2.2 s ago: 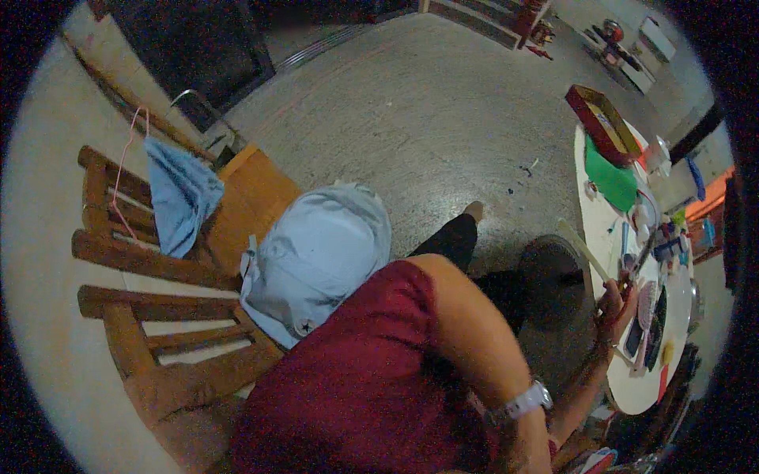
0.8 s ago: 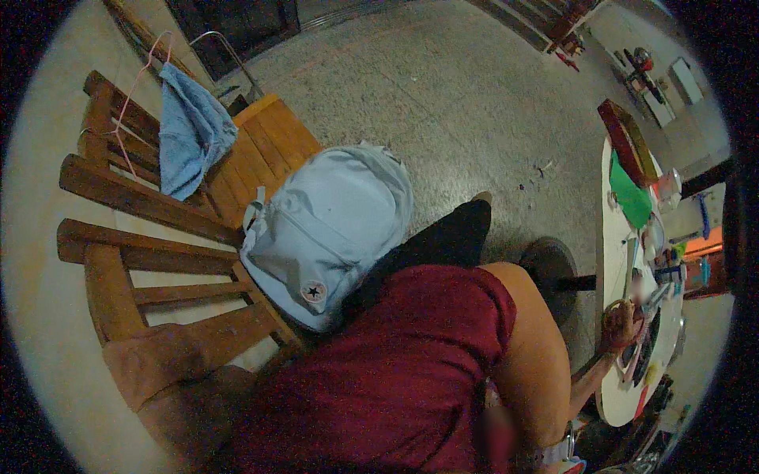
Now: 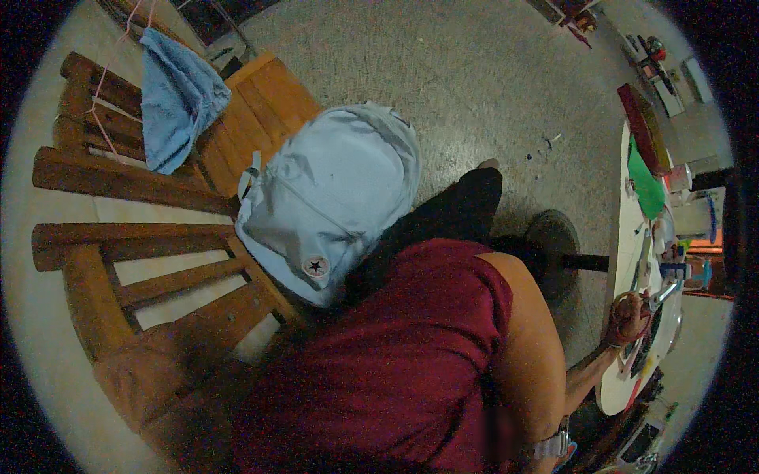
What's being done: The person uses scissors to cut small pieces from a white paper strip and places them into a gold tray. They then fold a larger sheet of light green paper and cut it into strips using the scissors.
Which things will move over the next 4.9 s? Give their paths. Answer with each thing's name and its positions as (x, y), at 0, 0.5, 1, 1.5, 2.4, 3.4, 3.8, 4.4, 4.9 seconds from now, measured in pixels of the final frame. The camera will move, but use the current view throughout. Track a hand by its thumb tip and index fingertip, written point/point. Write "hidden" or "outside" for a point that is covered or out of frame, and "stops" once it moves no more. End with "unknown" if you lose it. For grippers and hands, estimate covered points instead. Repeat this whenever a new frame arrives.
red-handled scissors: (650, 305) (648, 303) (647, 309) (645, 310) (645, 305) (644, 309) (620, 288) (636, 283) (639, 300)
narrow pale green paper strip: (642, 261) (635, 268) (629, 263) (625, 260) (624, 255) (622, 263) (592, 302) (599, 290) (594, 278)
left hand: outside outside outside outside outside (583, 349)/(605, 343) (589, 304)/(596, 284) (580, 282)/(575, 283) (567, 257)/(562, 256)
right hand: (636, 298)/(644, 291) (637, 304)/(643, 295) (627, 302)/(635, 297) (633, 300)/(640, 293) (628, 297)/(633, 290) (629, 300)/(636, 293) (602, 310)/(620, 295) (615, 299)/(627, 286) (620, 300)/(632, 292)

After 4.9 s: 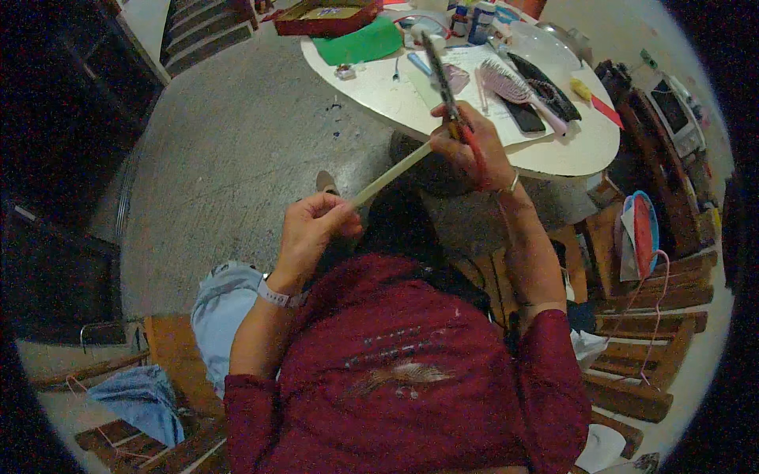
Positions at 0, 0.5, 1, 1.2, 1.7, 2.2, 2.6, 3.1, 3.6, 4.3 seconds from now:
red-handled scissors: (452, 110) (462, 111) (483, 106) (436, 153) (395, 178) (388, 177) (386, 174) stops
narrow pale green paper strip: (390, 175) (393, 168) (387, 124) (390, 111) (394, 102) (390, 102) (393, 103) (394, 102) stops
left hand: (349, 207)/(351, 208) (346, 196)/(349, 196) (337, 153)/(341, 157) (342, 138)/(346, 142) (348, 124)/(354, 130) (341, 121)/(348, 126) (347, 124)/(353, 129) (348, 123)/(353, 128) (351, 118)/(357, 123) (345, 114)/(350, 119)
right hand: (437, 141)/(438, 117) (444, 134)/(446, 114) (456, 117)/(460, 105) (429, 168)/(422, 162) (387, 189)/(384, 183) (382, 189)/(377, 183) (380, 186)/(377, 178) (379, 183)/(376, 177) (381, 180)/(374, 173) (379, 176)/(380, 172)

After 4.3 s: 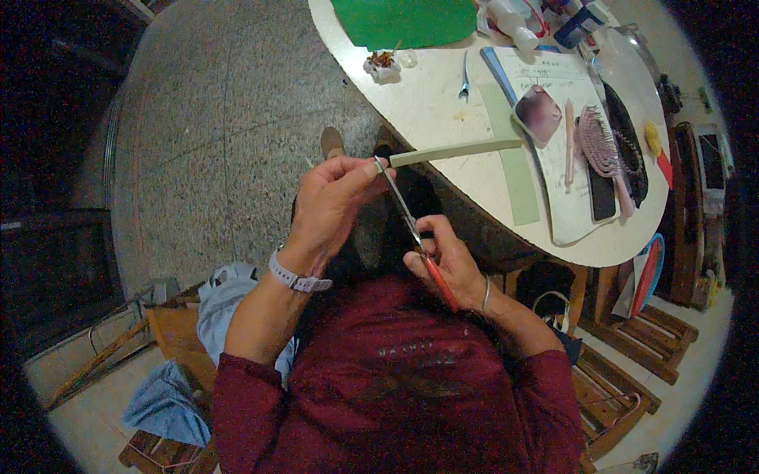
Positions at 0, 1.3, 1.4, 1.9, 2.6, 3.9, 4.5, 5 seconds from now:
red-handled scissors: (416, 239) (396, 251) (396, 252) (396, 250) (393, 250) (392, 257) stops
small pale green paper piece: (378, 167) (352, 206) (353, 206) (355, 204) (355, 205) (352, 214) stops
left hand: (371, 162)/(379, 166) (344, 205)/(349, 206) (344, 206)/(349, 206) (351, 209)/(356, 204) (349, 209)/(356, 203) (341, 212)/(348, 207) (348, 222)/(352, 218) (343, 221)/(347, 219)
right hand: (412, 251)/(413, 239) (381, 277)/(395, 263) (381, 278)/(394, 264) (380, 276)/(396, 266) (378, 279)/(389, 264) (379, 286)/(391, 274) stops

